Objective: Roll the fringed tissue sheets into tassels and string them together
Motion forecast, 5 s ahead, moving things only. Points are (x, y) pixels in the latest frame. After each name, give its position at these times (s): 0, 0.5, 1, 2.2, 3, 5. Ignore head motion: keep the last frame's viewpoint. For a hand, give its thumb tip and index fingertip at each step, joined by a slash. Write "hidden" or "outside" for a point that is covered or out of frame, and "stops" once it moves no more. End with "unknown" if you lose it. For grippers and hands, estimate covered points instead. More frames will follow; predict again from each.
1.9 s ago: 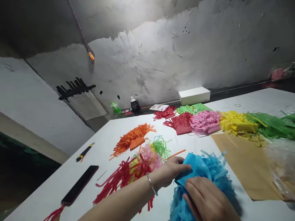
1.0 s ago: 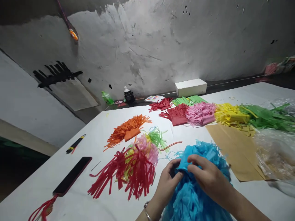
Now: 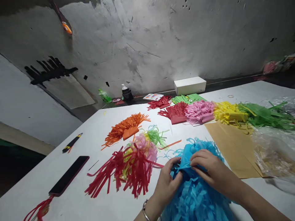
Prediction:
thick stack of blue fringed tissue: (195, 180) (197, 183) (196, 184) (198, 181) (198, 174) (154, 116)
left hand: (181, 172)/(182, 160) (176, 170)/(182, 168) (177, 170)/(186, 170) (182, 175)/(187, 177) (186, 174)/(190, 176) (191, 151)/(190, 133)
right hand: (192, 165)/(190, 170) (190, 165)/(195, 171) (188, 167)/(191, 174) (192, 160)/(190, 166) (198, 165)/(188, 158) unknown

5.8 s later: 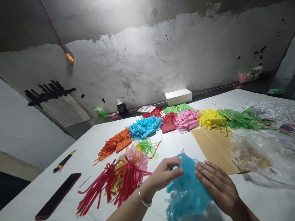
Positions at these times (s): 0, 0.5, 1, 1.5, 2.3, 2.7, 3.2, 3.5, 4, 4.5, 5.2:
blue fringed tissue sheet: (189, 187) (206, 170) (173, 195) (174, 196) (177, 198) (177, 196) (176, 195) (179, 191) (177, 188) (177, 188) (178, 195)
left hand: (184, 168)/(184, 169) (204, 193)/(208, 193) (146, 198)/(149, 183) (177, 217)/(182, 208) (177, 219)/(183, 213) (180, 220)/(184, 215) (171, 216)/(178, 212) (169, 195)/(173, 198) (170, 188)/(172, 190) (174, 198)/(178, 196) (168, 195)/(170, 201)
right hand: (209, 183)/(195, 174) (226, 154)/(215, 145) (193, 202)/(184, 197) (208, 190)/(201, 182) (226, 191)/(213, 177) (211, 209)/(200, 197) (191, 204)/(185, 205) (186, 186)/(186, 189) (185, 195)/(178, 194) (183, 195)/(179, 194) (186, 182)/(189, 191)

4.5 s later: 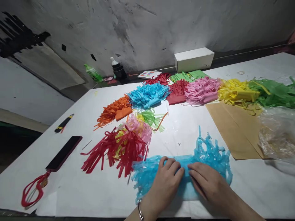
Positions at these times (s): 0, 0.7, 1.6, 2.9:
blue fringed tissue sheet: (185, 165) (184, 170) (187, 173) (184, 174)
left hand: (181, 173)/(185, 172) (172, 169)/(175, 174) (179, 175)/(182, 177) (180, 174)/(180, 178)
right hand: (194, 176)/(187, 172) (195, 160)/(197, 168) (200, 174)/(195, 179) (195, 175)/(189, 178)

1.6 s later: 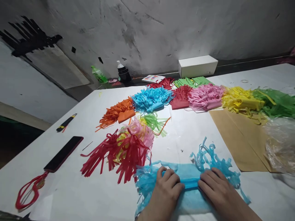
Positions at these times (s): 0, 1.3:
right hand: (204, 185)/(199, 189) (200, 186)/(192, 189)

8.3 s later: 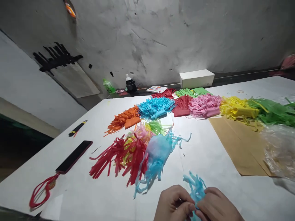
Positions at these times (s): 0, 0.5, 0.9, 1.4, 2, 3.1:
blue fringed tissue sheet: (195, 203) (129, 193) (111, 157) stops
blue fringed tissue sheet: (159, 152) (153, 158) (160, 155) (199, 191) (199, 191) (202, 200)
left hand: (195, 206)/(195, 211) (107, 165)/(112, 164) (163, 166)/(159, 143) (201, 202)/(201, 207) (200, 212)/(200, 216) (190, 204)/(192, 209)

